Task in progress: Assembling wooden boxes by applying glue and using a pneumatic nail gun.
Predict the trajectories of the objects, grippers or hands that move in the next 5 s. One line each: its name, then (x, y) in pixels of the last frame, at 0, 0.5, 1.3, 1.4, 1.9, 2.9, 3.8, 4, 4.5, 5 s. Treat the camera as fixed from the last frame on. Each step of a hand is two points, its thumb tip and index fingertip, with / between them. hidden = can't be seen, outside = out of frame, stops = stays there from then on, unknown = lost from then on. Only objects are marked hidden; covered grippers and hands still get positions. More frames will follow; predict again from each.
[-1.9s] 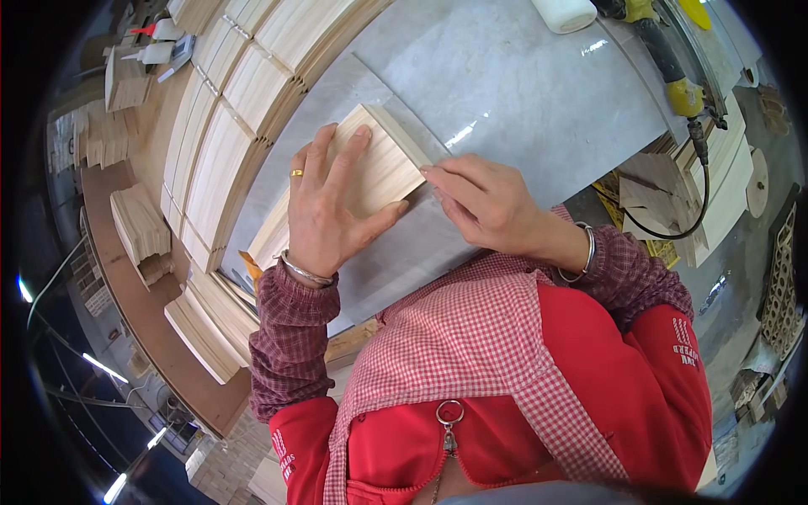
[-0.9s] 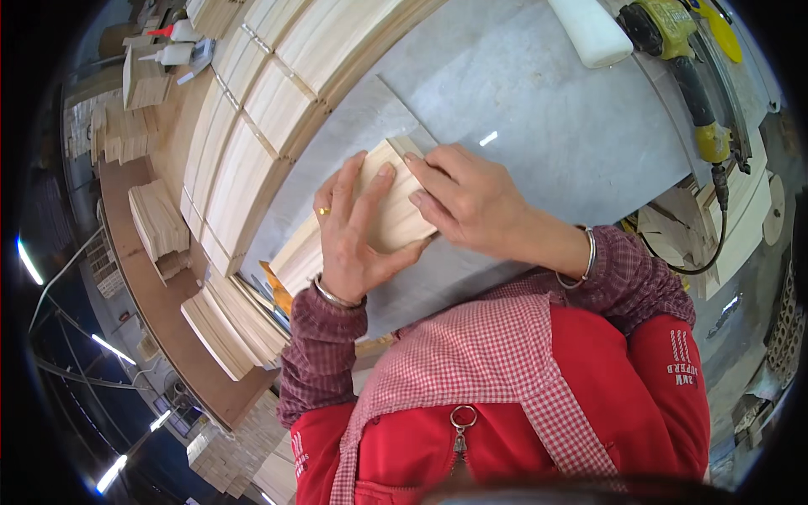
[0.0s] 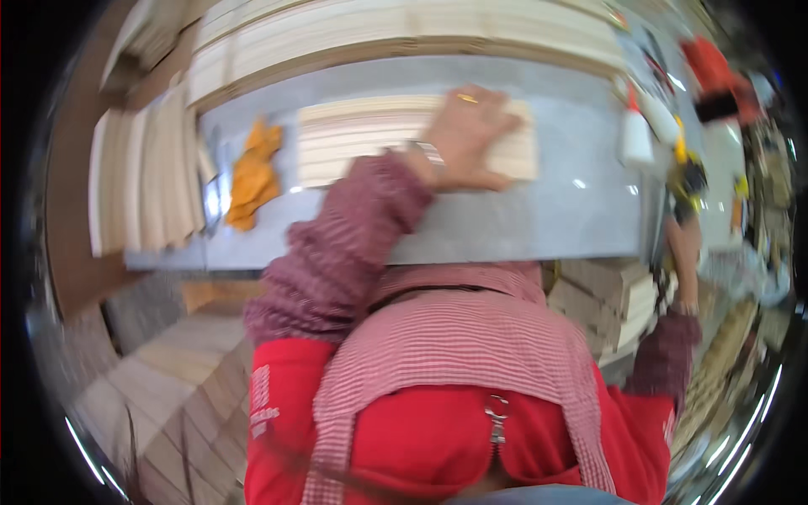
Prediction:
yellow pneumatic nail gun: (684, 196) (616, 192) (612, 112) (622, 114) (618, 122) (616, 153) (618, 214) (617, 213) (625, 210) (580, 205)
left hand: (504, 177)/(517, 121) (511, 171)/(523, 120) (507, 173)/(521, 121) (506, 173)/(523, 121) (504, 176)/(523, 123) (504, 176)/(521, 124) (504, 167)/(518, 118) (504, 168)/(519, 116) (371, 174)/(386, 104) (377, 166)/(387, 106)
right hand: (671, 216)/(678, 202) (607, 237)/(614, 227) (613, 156)/(618, 141) (624, 161)/(625, 145) (626, 166)/(625, 147) (630, 201)/(627, 182) (610, 263)/(609, 242) (610, 264)/(606, 242) (613, 261)/(611, 239) (563, 267)/(567, 237)

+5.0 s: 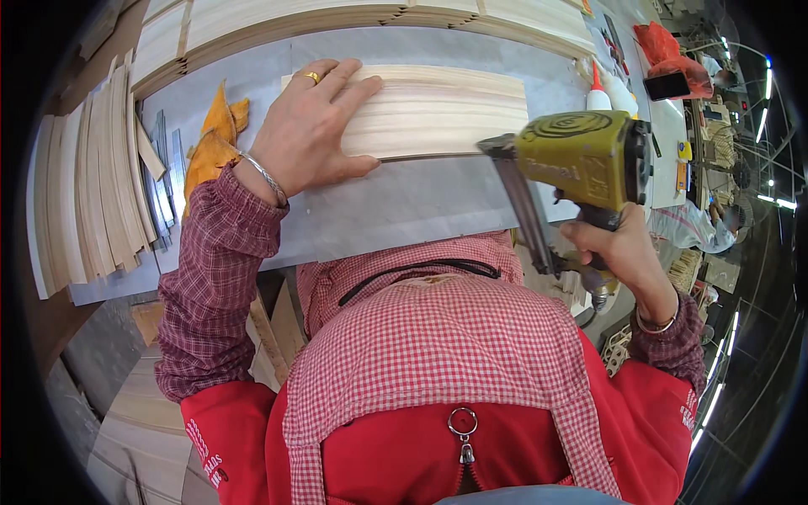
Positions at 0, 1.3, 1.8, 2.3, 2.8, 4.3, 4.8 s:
wooden box: (407, 114) (405, 113) (399, 113) (401, 111) (368, 110) (357, 121) (348, 123)
yellow pneumatic nail gun: (578, 177) (546, 166) (532, 72) (526, 70) outside (473, 47) (486, 66)
left hand: (361, 146)/(378, 78) (371, 146)/(379, 82) (374, 155)/(377, 90) (374, 157)/(375, 94) (386, 161)/(383, 132) (390, 160)/(387, 137) (393, 181)/(390, 157)
right hand: (571, 232)/(568, 206) (539, 223)/(537, 193) (518, 116)/(507, 95) (518, 106)/(513, 92) (444, 48)/(445, 32) (434, 101)/(412, 69) (451, 132)/(428, 91)

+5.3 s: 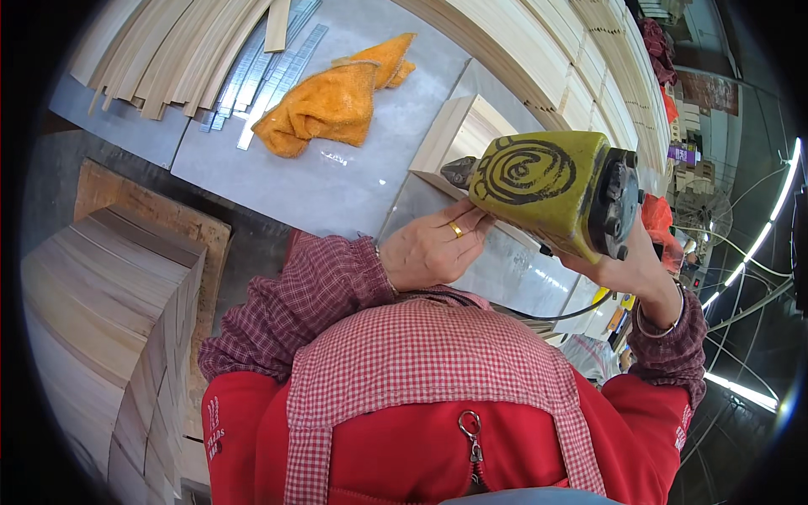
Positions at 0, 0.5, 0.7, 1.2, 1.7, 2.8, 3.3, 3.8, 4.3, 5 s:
wooden box: (470, 162) (488, 168) (516, 173) (516, 176) (555, 176) (272, 271) (419, 370) outside hidden (102, 436)
yellow pneumatic nail gun: (549, 196) (585, 219) (638, 248) (605, 284) (590, 272) (599, 280) stops
left hand: (470, 245)/(482, 229) (465, 240)/(480, 230) (474, 223)/(494, 215) (480, 201)/(529, 165) (496, 201)/(572, 174) (248, 358)/(252, 221) (314, 349)/(291, 238) unknown
right hand: (562, 253)/(567, 218) (582, 271)/(591, 240) (619, 286)/(624, 269) (596, 297)/(605, 292) (584, 279)/(601, 278) (552, 422)/(643, 427) unknown

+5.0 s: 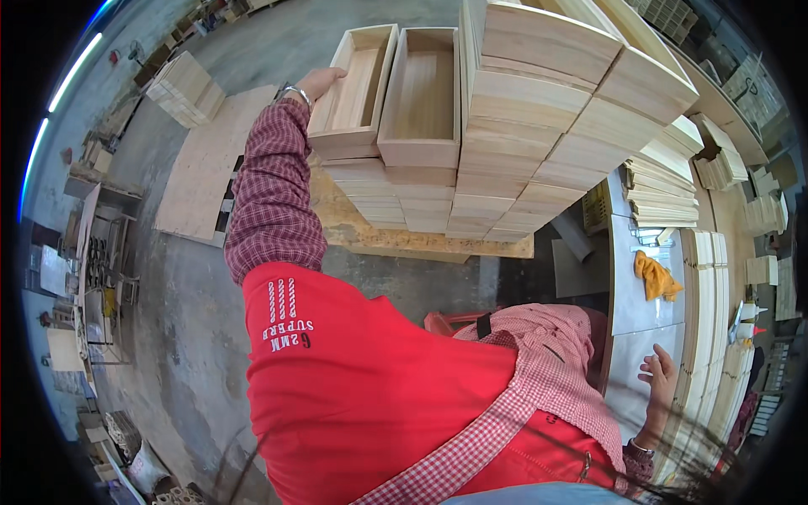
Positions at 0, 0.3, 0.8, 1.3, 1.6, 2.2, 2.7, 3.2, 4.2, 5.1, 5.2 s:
wooden box: (353, 91) (354, 93) (369, 85) hidden hidden hidden hidden hidden hidden hidden hidden
long grooved wooden strip: (706, 357) (706, 357) (706, 357) (706, 357) (706, 357) (706, 367) (710, 356) (689, 386) (631, 408) (647, 412) (649, 409)
left hand: (342, 73)/(337, 84) (344, 76)/(335, 85) (350, 93)/(349, 93) (417, 106)/(429, 92) (697, 313)/(706, 302) (708, 326)/(716, 315) (718, 325)/(719, 317) (707, 261)/(700, 267) (634, 246)/(630, 247) (640, 258)/(638, 254) (640, 266)/(638, 260)
right hand: (655, 356)/(655, 346) (652, 355)/(651, 344) (645, 368)/(644, 358) (648, 396)/(644, 388) (645, 441)/(644, 431) (677, 442)/(676, 436) (696, 421)/(693, 417) (664, 465)/(662, 462) (625, 474)/(622, 472) (651, 463)/(668, 460) (655, 453)/(676, 450)

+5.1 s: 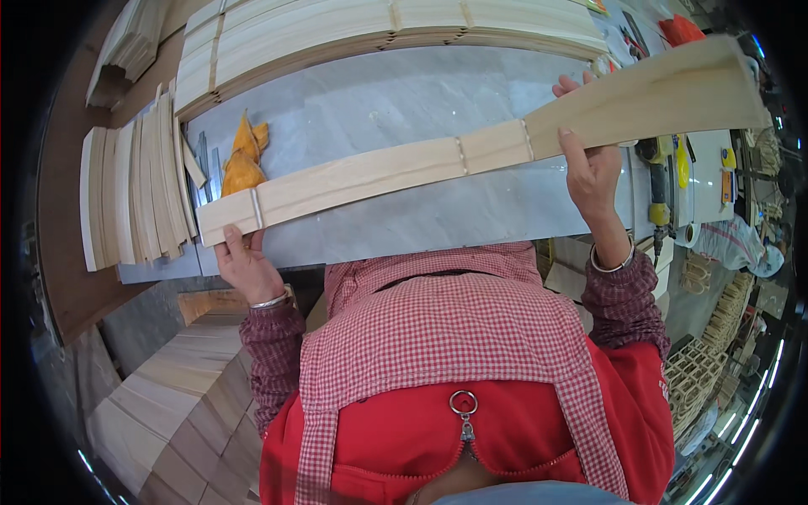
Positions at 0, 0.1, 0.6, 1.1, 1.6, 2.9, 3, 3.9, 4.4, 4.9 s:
yellow pneumatic nail gun: (658, 174) (658, 174) (658, 174) (658, 174) (658, 174) (658, 174) (658, 174) (655, 160) (696, 155) (420, 75)
long grooved wooden strip: (454, 157) (449, 153) (392, 146) (393, 154) (408, 152) (399, 155) (400, 154) (397, 158) (376, 161) (360, 163)
left hand: (226, 229)/(226, 219) (234, 228)/(233, 218) (316, 202)/(295, 190) (316, 197)/(291, 148) (336, 202)/(312, 143) (345, 203)/(322, 139) (347, 204)/(324, 140) (338, 204)/(317, 141) (343, 197)/(320, 141) (348, 200)/(326, 143)
right hand: (567, 130)/(573, 84) (547, 128)/(554, 76) (470, 158)/(441, 98) (445, 177)/(422, 124) (446, 178)/(425, 131) (451, 175)/(431, 125) (458, 175)/(438, 122) (648, 175)/(661, 163) (692, 173)/(692, 165) (475, 147)/(487, 118)

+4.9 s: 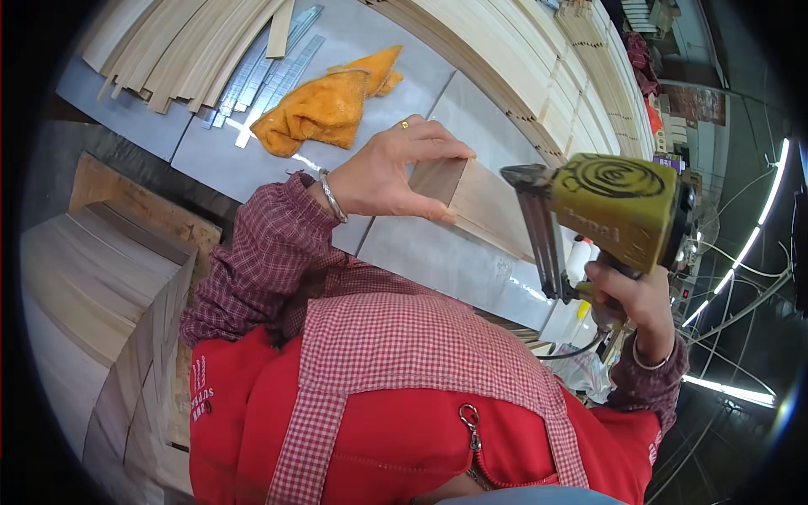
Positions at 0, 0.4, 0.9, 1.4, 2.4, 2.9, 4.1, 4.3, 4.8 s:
yellow pneumatic nail gun: (606, 221) (582, 198) (577, 200) (576, 237) (656, 302) (656, 315) (614, 317) (616, 327) (616, 331)
long grooved wooden strip: (486, 205) (475, 206) (468, 207) (456, 194) (440, 168) stops
silver strip of nails: hidden hidden hidden hidden hidden hidden hidden (224, 98) (625, 251)
left hand: (438, 217)/(467, 162) (438, 216)/(469, 160) (440, 219)/(470, 161) (437, 216)/(469, 159) (557, 320)/(592, 302) (571, 316)/(587, 317) (208, 163)/(200, 169) (206, 178)/(200, 166) (608, 267)/(604, 260)
right hand: (594, 272)/(597, 257) (574, 264)/(578, 219) (572, 265)/(571, 217) (567, 295)/(571, 260) (630, 309)/(627, 310) (646, 309)/(640, 320) (606, 307)/(604, 314) (593, 311)/(590, 317) (609, 323)/(606, 325)

